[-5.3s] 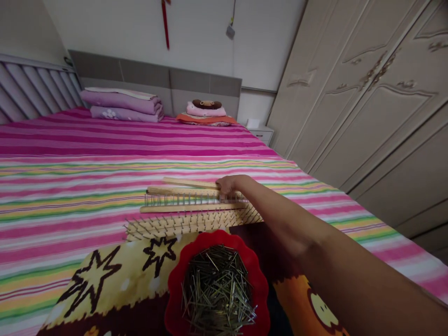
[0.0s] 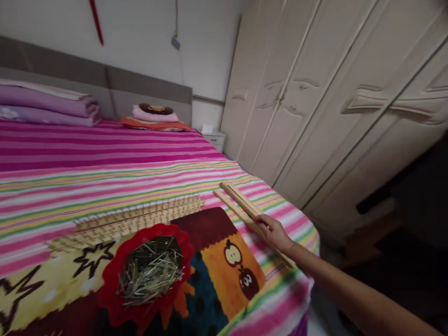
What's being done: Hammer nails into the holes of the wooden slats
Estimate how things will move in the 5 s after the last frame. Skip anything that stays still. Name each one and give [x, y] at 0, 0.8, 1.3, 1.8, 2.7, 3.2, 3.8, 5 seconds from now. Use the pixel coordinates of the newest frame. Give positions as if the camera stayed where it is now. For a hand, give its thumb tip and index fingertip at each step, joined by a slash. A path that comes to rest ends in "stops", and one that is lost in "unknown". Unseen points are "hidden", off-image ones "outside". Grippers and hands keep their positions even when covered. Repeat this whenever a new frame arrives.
perforated wooden slat: [244, 220] [259, 228] [259, 232] outside outside stops
stack of wooden slats: [251, 212] [275, 230] stops
right hand: [259, 222]/[253, 222] [280, 261]/[279, 249] [276, 259]/[276, 248] outside/[245, 325] outside outside outside outside

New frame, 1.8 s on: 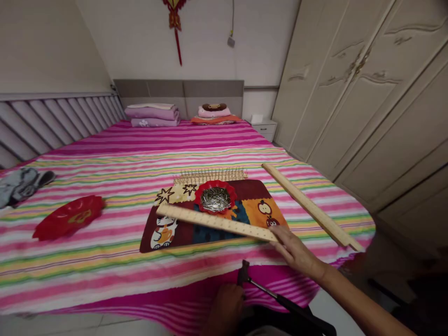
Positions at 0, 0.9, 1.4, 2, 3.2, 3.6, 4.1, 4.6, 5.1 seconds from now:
perforated wooden slat: [218, 224] [205, 225] stops
claw hammer with black grip: [279, 299] [275, 295] [284, 301] [305, 272] [301, 262] [301, 263] [303, 265] [303, 266] [303, 262]
steel nail: hidden hidden hidden hidden [222, 195] [233, 202] [249, 212] stops
left hand: [240, 297]/[244, 300] [244, 296]/[248, 299] [237, 286]/[236, 282] [235, 225]/[233, 218] [224, 199]/[224, 201] [235, 202]/[233, 199] [254, 214]/[248, 211] stops
right hand: [273, 241]/[263, 230] [283, 306]/[270, 289] [287, 310]/[277, 305] [297, 262]/[295, 268] stops

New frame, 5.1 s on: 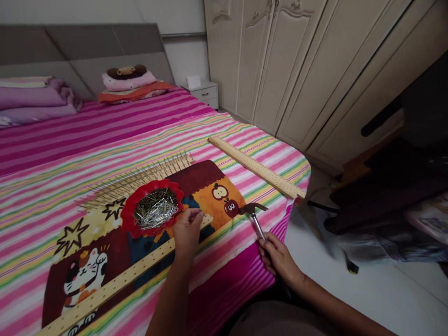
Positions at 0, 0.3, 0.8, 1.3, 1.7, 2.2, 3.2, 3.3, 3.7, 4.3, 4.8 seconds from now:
claw hammer with black grip: [265, 245] [258, 242] [241, 236] [258, 243] [261, 245] [261, 245] [262, 248] [262, 248] [241, 242] [257, 241] [256, 242]
steel nail: hidden hidden hidden hidden hidden [163, 209] [198, 220] [199, 220] [200, 220] [200, 220] hidden
left hand: [203, 212]/[201, 212] [205, 214]/[204, 215] [204, 216]/[206, 216] [194, 215]/[195, 210] [172, 204]/[170, 212] [166, 206]/[166, 211] [199, 217]/[199, 218] [200, 218]/[200, 219] [200, 219]/[201, 219] [200, 220]/[201, 218] [160, 206]/[161, 208]
right hand: [259, 239]/[261, 245] [253, 238]/[244, 222] [236, 236]/[222, 217] [253, 236]/[250, 220] [257, 239]/[254, 226] [259, 239]/[255, 227] [259, 240]/[255, 225] [257, 241]/[254, 225] [235, 236]/[223, 218] [250, 231]/[244, 215] [252, 233]/[249, 221]

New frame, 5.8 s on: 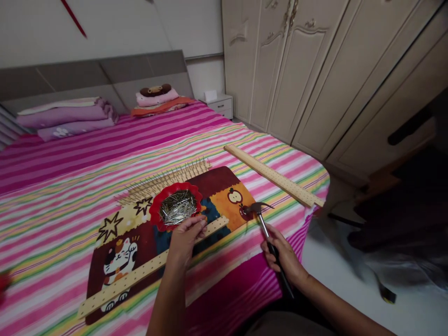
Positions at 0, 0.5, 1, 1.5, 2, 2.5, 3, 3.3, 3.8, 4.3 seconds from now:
claw hammer with black grip: [271, 245] [270, 245] [271, 246] [243, 238] [264, 237] stops
steel nail: hidden hidden hidden hidden hidden hidden [191, 225] [196, 226] [201, 220] [202, 224]
left hand: [207, 221]/[205, 217] [210, 217]/[209, 215] [212, 221]/[212, 223] [212, 222]/[213, 226] [201, 222]/[203, 218] [178, 214]/[181, 215] [185, 227]/[186, 229] [193, 232]/[196, 235] [196, 227]/[198, 232] [204, 224]/[203, 224]
right hand: [267, 236]/[263, 224] [268, 235]/[264, 224] [265, 236]/[260, 221] [237, 238]/[221, 223] [260, 226]/[257, 215] [262, 229]/[259, 218] stops

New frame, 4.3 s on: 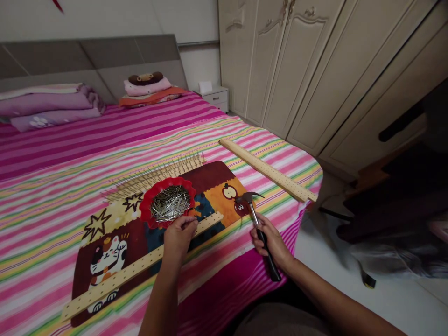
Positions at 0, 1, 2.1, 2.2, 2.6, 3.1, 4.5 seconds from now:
claw hammer with black grip: [261, 233] [234, 241] [259, 235] stops
steel nail: hidden hidden hidden hidden hidden [150, 214] [187, 227]
left hand: [197, 221]/[196, 221] [198, 223]/[200, 224] [150, 211]/[157, 207] [152, 211]/[156, 208] [150, 216]/[153, 215] [147, 215]/[150, 215] [190, 229]/[190, 224]
right hand: [257, 225]/[254, 212] [229, 242]/[214, 225] [256, 226]/[253, 215] stops

